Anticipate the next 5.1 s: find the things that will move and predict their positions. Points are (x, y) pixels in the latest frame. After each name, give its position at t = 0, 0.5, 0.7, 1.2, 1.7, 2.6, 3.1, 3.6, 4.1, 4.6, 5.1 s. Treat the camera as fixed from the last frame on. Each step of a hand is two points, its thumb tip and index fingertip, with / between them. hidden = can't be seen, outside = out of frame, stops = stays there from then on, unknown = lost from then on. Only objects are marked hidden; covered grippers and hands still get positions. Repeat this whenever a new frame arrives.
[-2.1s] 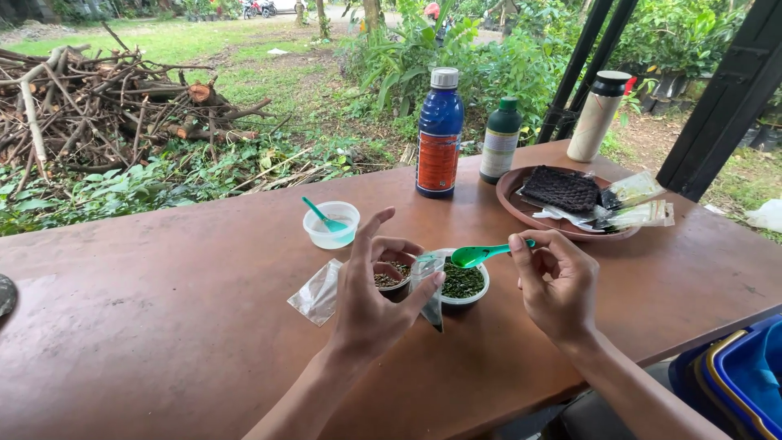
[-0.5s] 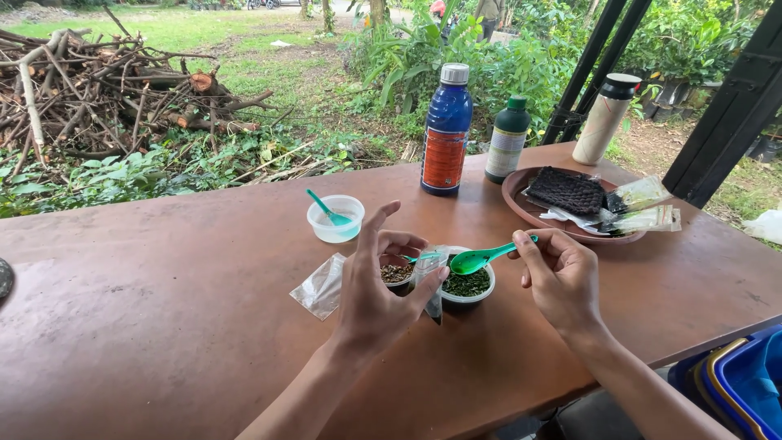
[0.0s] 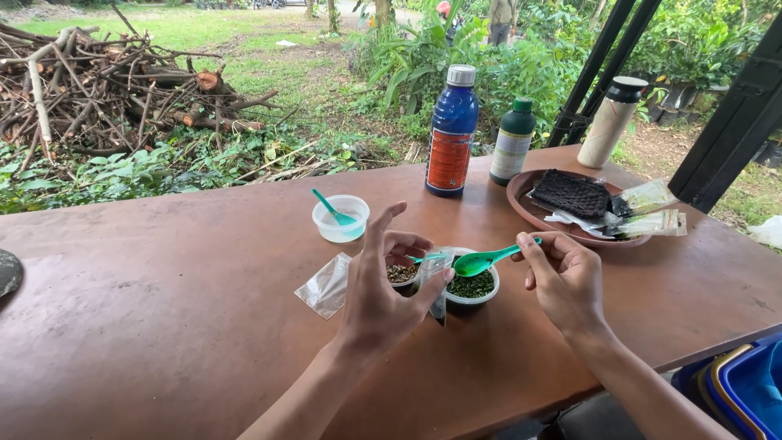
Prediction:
left hand: (449, 273)/(401, 202) (452, 278)/(408, 204) (454, 284)/(412, 209) (455, 292)/(416, 213) (451, 295)/(416, 214) (455, 288)/(424, 220) (452, 284)/(416, 215) stops

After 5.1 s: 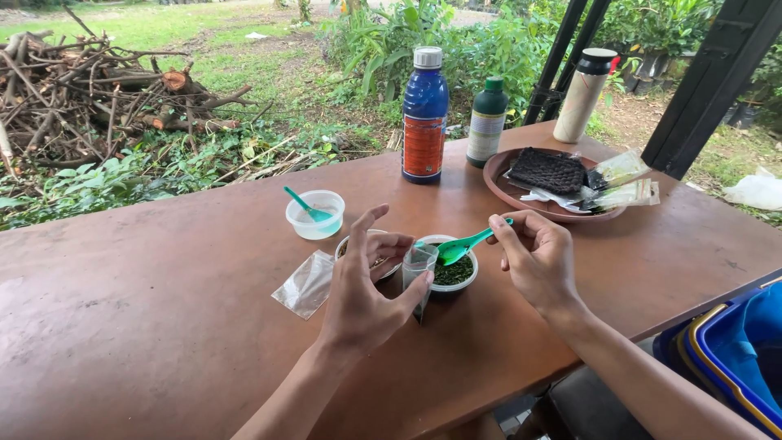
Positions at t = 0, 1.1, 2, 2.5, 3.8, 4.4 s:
right hand: (495, 220)/(490, 228) (501, 217)/(498, 230) (499, 214)/(496, 224) (489, 199)/(485, 218) (495, 207)/(488, 222) (490, 209)/(485, 227)

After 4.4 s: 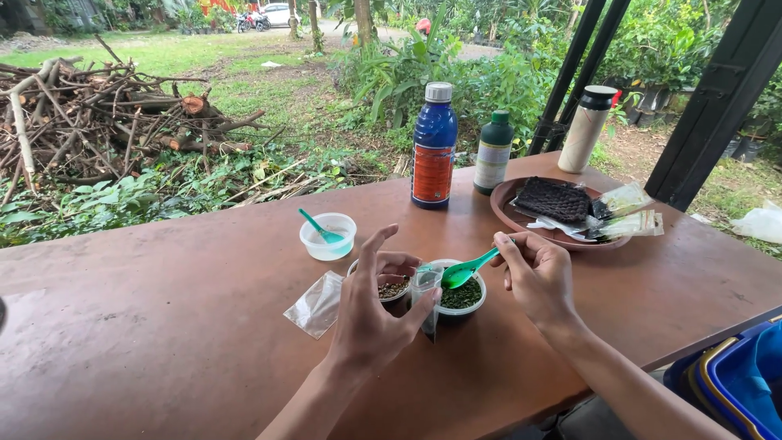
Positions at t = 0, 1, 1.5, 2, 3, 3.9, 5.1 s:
green plastic spoon: (473, 266) (480, 262) (485, 249) (465, 252) (453, 259) (479, 261) (480, 265)
right hand: (499, 235)/(493, 252) (511, 230)/(503, 238) (518, 218)/(508, 232) (497, 213)/(490, 234) (488, 244)/(480, 241) (507, 231)/(502, 241) (497, 246)/(496, 245)

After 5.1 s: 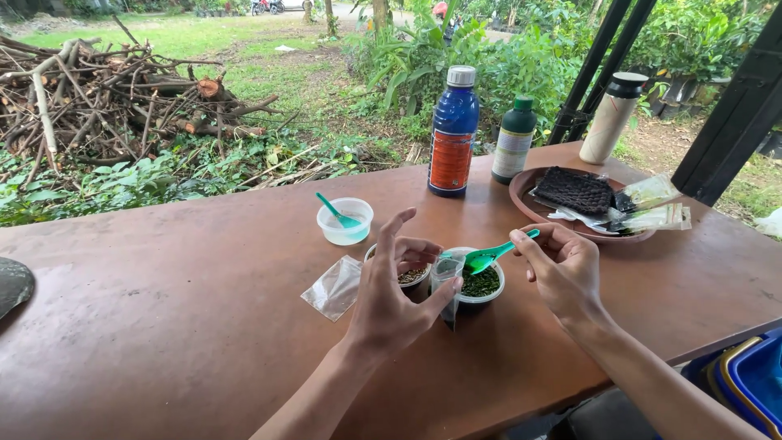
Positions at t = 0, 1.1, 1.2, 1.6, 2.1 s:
right hand: (515, 234)/(514, 233) (523, 228)/(520, 238) (525, 227)/(523, 238) (509, 240)/(506, 246) (508, 251)/(504, 245)

